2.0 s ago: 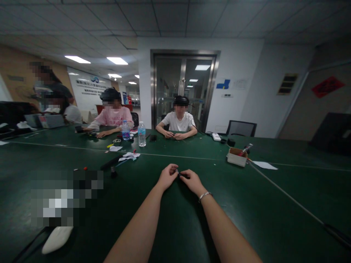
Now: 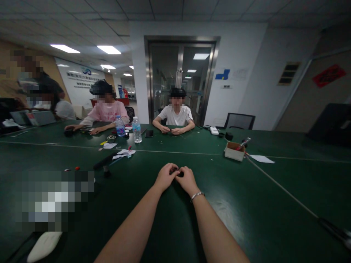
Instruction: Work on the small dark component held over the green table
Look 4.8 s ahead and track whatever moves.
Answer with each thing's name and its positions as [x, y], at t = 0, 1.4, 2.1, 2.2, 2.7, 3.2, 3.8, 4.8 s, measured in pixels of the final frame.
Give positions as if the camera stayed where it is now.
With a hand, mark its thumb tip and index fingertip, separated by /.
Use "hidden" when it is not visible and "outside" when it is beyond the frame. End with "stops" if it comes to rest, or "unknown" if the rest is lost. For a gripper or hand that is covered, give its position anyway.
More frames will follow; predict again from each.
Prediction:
left hand: [178, 172]/[179, 168] [176, 176]/[176, 172] [173, 174]/[178, 172] [173, 175]/[177, 172] [176, 176]/[174, 175] [177, 176]/[175, 173] [176, 177]/[178, 172] [177, 178]/[180, 169]

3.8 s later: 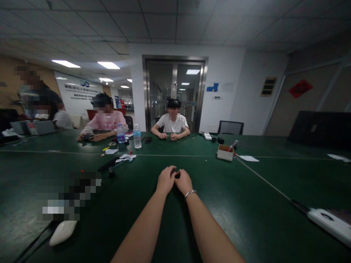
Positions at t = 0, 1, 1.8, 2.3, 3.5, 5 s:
left hand: [174, 173]/[177, 169] [176, 174]/[178, 166] [177, 173]/[177, 171] [177, 174]/[174, 172] [171, 170]/[170, 178] [170, 170]/[169, 177]

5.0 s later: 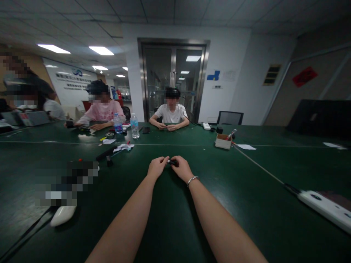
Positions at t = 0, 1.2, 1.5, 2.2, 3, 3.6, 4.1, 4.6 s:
small black component: [173, 162] [172, 163] [172, 163] [174, 164] [220, 172] [262, 180] stops
left hand: [168, 158]/[167, 164] [169, 158]/[169, 161] [169, 157]/[167, 164] [167, 157]/[167, 164] [187, 164]/[185, 158] [174, 163]/[172, 158] [111, 161]/[107, 157] [120, 159]/[118, 157]
right hand: [173, 165]/[170, 161] [171, 165]/[168, 161] [170, 167]/[168, 163] [175, 161]/[175, 158] [212, 166]/[212, 158] [200, 165]/[196, 162] [241, 167]/[242, 167] [243, 171]/[243, 170]

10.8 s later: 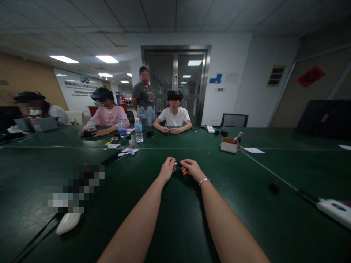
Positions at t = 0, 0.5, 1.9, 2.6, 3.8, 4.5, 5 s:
right hand: [180, 162]/[180, 163] [180, 163]/[180, 161] [180, 165]/[180, 161] [180, 165]/[180, 162] [183, 160]/[182, 158] [182, 160]/[181, 160] [181, 164]/[183, 155]

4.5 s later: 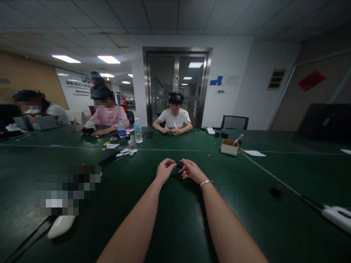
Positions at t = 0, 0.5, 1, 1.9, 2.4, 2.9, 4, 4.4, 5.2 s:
left hand: [175, 164]/[175, 163] [174, 163]/[174, 162] [175, 163]/[175, 162] [175, 163]/[175, 163] [175, 163]/[176, 164] [175, 164]/[176, 163] [179, 167]/[179, 165] [179, 168]/[181, 165] [177, 165]/[178, 166]
right hand: [182, 162]/[181, 161] [181, 166]/[183, 156] [182, 162]/[181, 162] [182, 162]/[182, 162] [182, 166]/[182, 163] [182, 168]/[182, 164] [178, 172]/[179, 170] stops

